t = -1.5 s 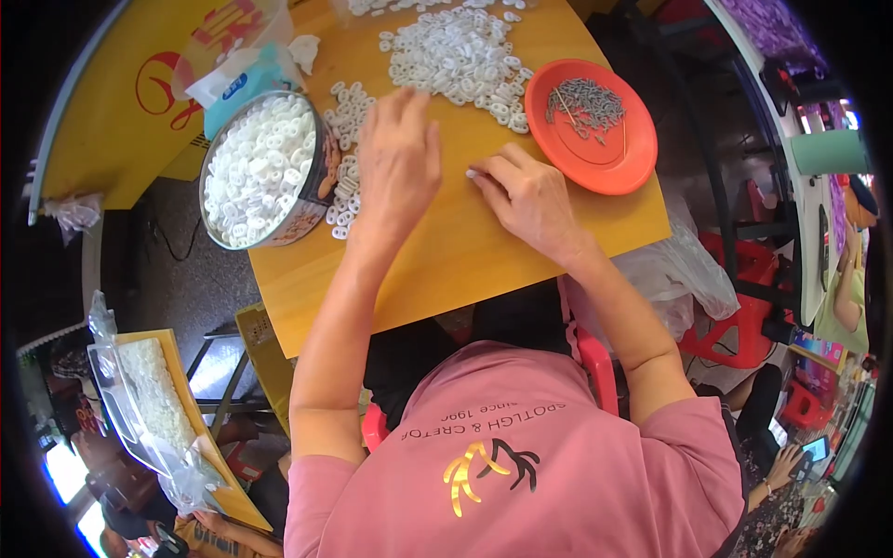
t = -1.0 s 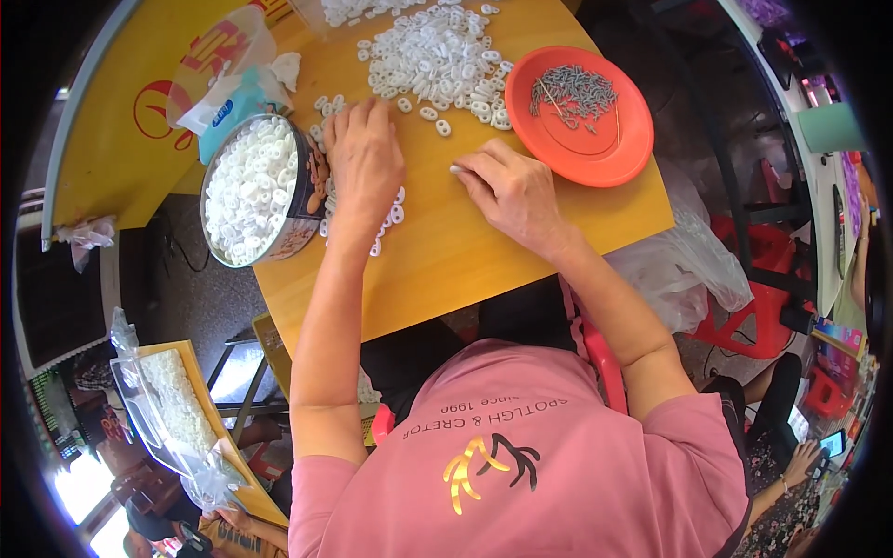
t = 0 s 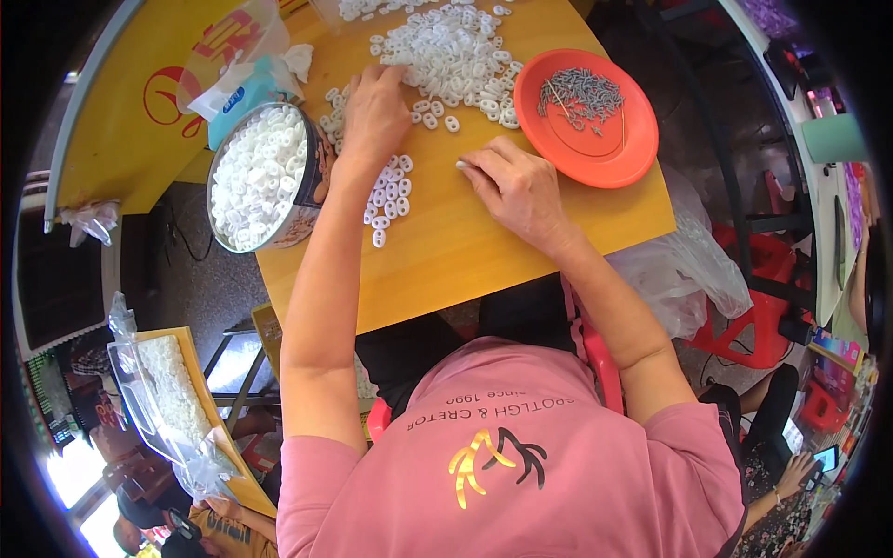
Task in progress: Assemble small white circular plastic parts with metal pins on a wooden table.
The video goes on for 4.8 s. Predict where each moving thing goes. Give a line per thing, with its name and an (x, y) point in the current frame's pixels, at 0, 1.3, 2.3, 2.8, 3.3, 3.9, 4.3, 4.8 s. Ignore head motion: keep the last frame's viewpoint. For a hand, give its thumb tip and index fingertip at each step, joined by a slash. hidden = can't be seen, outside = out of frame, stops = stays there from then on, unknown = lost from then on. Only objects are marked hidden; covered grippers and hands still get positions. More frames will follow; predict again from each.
left hand: (392, 86)/(401, 65) (443, 170)/(438, 151) (428, 156)/(423, 144) (420, 142)/(421, 128) (406, 150)/(418, 136) (424, 146)/(441, 128) (433, 143)/(436, 132) (478, 137)/(478, 128)
right hand: (472, 169)/(473, 161) (490, 196)/(494, 190) (488, 196)/(493, 190) (489, 196)/(494, 190) (490, 196)/(492, 191) (488, 204)/(490, 194) stops

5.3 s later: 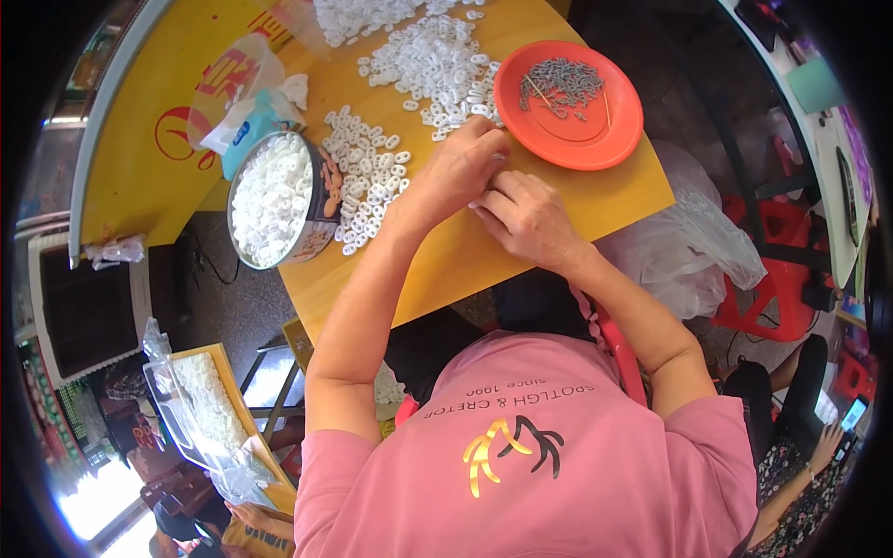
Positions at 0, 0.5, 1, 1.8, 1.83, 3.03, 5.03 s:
white oval plastic part: hidden hidden hidden hidden hidden (469, 220) (492, 222)
left hand: (501, 160)/(504, 149) (509, 161)/(508, 149) (411, 147)/(411, 138) (435, 228)/(433, 219) (435, 230)/(433, 220) (463, 230)/(458, 215) (490, 228)/(489, 226)
right hand: (486, 208)/(487, 200) (494, 221)/(495, 212) (497, 219)/(496, 211) (433, 172)/(431, 161) (436, 166)/(434, 156) (471, 208)/(477, 224) (596, 134)/(600, 130)

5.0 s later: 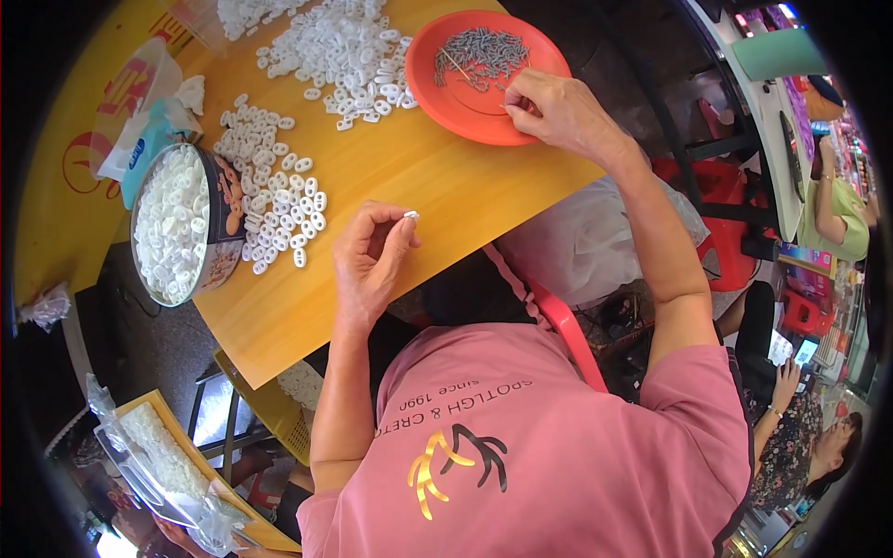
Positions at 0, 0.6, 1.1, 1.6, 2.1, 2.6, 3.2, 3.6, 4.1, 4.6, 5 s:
white oval plastic part: (410, 215) (413, 216) (371, 207) (361, 239) (361, 245) (360, 243) (371, 245) (358, 250) (322, 276) (304, 302) (302, 293)
small metal pin: hidden hidden hidden (371, 231) (371, 239) (369, 246) (375, 248) (352, 259) (328, 271) (308, 295) (306, 285)
left hand: (409, 222)/(408, 219) (411, 223)/(408, 219) (368, 216)/(372, 207) (356, 251)/(362, 239) (357, 258)/(363, 247) (360, 253)/(362, 244) (373, 255)/(377, 251) (362, 258)/(364, 256) (324, 284)/(326, 279) (302, 311)/(306, 303) (301, 301)/(305, 293)
right hand: (520, 106)/(525, 102) (510, 108)/(517, 101) (470, 125)/(460, 111) (380, 229)/(371, 218) (379, 236)/(374, 226) (373, 239)/(376, 230) (382, 241)/(388, 232) (367, 246)/(372, 243) (350, 222)/(348, 215) (313, 248)/(308, 242) (317, 264)/(313, 249)

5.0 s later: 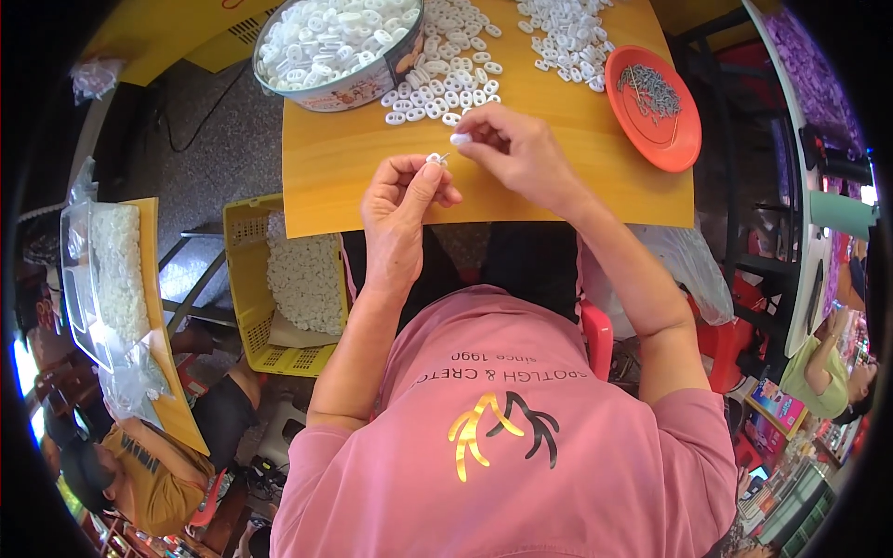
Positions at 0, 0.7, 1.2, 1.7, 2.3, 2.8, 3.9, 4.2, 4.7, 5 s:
white oval plastic part: (435, 160) (486, 151) (507, 139) (510, 133) (508, 134) (511, 132) (490, 145) (372, 157) hidden hidden
white oval plastic part: (460, 139) (507, 136) (528, 125) (531, 121) (522, 127) (521, 127) (495, 144) (374, 153) hidden hidden
small metal pin: (445, 156) (496, 148) (518, 136) (519, 133) hidden hidden hidden hidden hidden hidden
white oval plastic part: (541, 64) (541, 64) (541, 64) (541, 64) (541, 64) (541, 64) (541, 64) (541, 64) (543, 64) (531, 82)
left hand: (432, 165)/(435, 163) (478, 158)/(481, 149) (504, 146)/(502, 142) (509, 141)/(505, 138) (509, 138)/(506, 141) (510, 139)/(510, 141) (494, 151)/(513, 143) (379, 166)/(384, 138) (280, 255)/(272, 221) (371, 555)/(402, 514)
right hand: (459, 148)/(462, 134) (513, 144)/(512, 127) (542, 132)/(530, 121) (551, 127)/(542, 120) (535, 134)/(530, 118) (534, 135)/(527, 119) (516, 154)/(512, 106) (516, 139)/(504, 112) (558, 81)/(551, 67) (548, 98)/(538, 86)

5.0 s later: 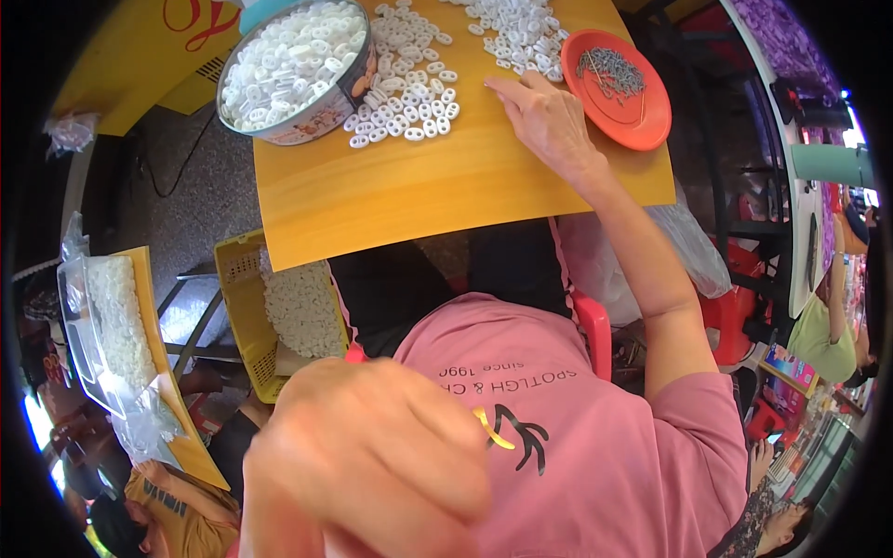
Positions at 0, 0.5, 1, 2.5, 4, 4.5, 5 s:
white oval plastic part: (488, 82) (491, 89) (500, 106) hidden (508, 140) stops
left hand: outside/(376, 531) outside (484, 153)/(491, 142) unknown
right hand: (509, 96)/(496, 85) (501, 92)/(499, 81) (505, 106)/(503, 97) (621, 104)/(628, 104) (524, 131)/(523, 130) (527, 134)/(526, 133) (522, 138)/(528, 135)

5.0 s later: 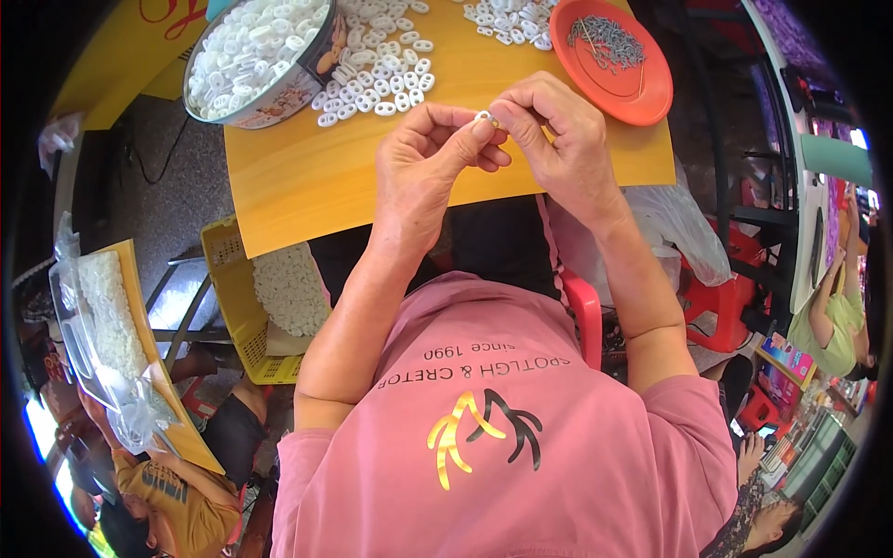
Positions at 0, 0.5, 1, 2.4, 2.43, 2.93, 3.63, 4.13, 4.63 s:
white oval plastic part: (484, 119) (466, 113) (471, 116) (383, 141) (382, 140) (399, 135) (433, 118) stops
small metal pin: (494, 121) (476, 113) (479, 121) (393, 136) (392, 137) (409, 130) (441, 116) hidden hidden
white oval plastic part: hidden hidden hidden (404, 102) (404, 102) (438, 111) (455, 106) (444, 111) (443, 112)
left hand: (486, 120)/(481, 122) (462, 113)/(465, 119) (466, 117)/(468, 122) (380, 143)/(386, 142) (378, 144)/(384, 144) (395, 136)/(400, 138) (428, 120)/(430, 123) (435, 119)/(439, 123) (435, 126)/(431, 117)
right hand: (499, 111)/(507, 108) (489, 109)/(493, 104) (488, 114)/(494, 110) (441, 109)/(425, 97) (444, 111)/(427, 99) (446, 110)/(442, 98) (471, 101)/(453, 92) (461, 113)/(453, 99) (460, 112)/(447, 95)

